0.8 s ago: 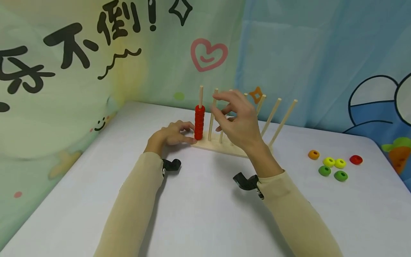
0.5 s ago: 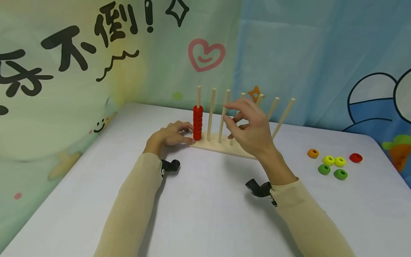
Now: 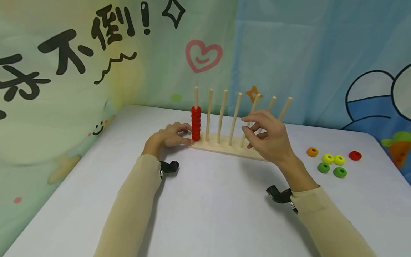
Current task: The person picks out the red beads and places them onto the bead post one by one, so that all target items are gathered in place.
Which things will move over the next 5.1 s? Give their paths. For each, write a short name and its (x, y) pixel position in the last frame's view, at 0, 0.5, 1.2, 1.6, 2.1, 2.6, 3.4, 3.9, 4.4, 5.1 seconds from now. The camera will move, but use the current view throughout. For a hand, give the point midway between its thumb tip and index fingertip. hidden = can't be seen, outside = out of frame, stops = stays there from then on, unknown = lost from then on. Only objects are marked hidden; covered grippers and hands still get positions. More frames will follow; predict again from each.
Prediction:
red bead: (354, 156) (354, 156) (354, 156) (354, 156) (354, 156) (354, 156) (354, 156) (358, 159) (355, 150) (336, 139)
right hand: (248, 127) (268, 130) (294, 135) (311, 136) (333, 138) (345, 145) (349, 153) (353, 158) (348, 149) (331, 138)

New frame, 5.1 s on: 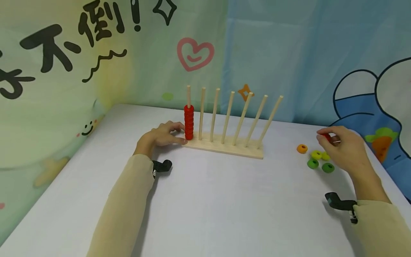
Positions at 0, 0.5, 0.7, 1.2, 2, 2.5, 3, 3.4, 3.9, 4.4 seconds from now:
red bead: (326, 137) (309, 135) (303, 135) (285, 134) (258, 139) (238, 132) (223, 128) (211, 119) (198, 101) (189, 89)
right hand: (320, 136) (306, 135) (300, 135) (283, 135) (256, 141) (239, 135) (224, 130) (213, 121) (199, 103) (192, 90)

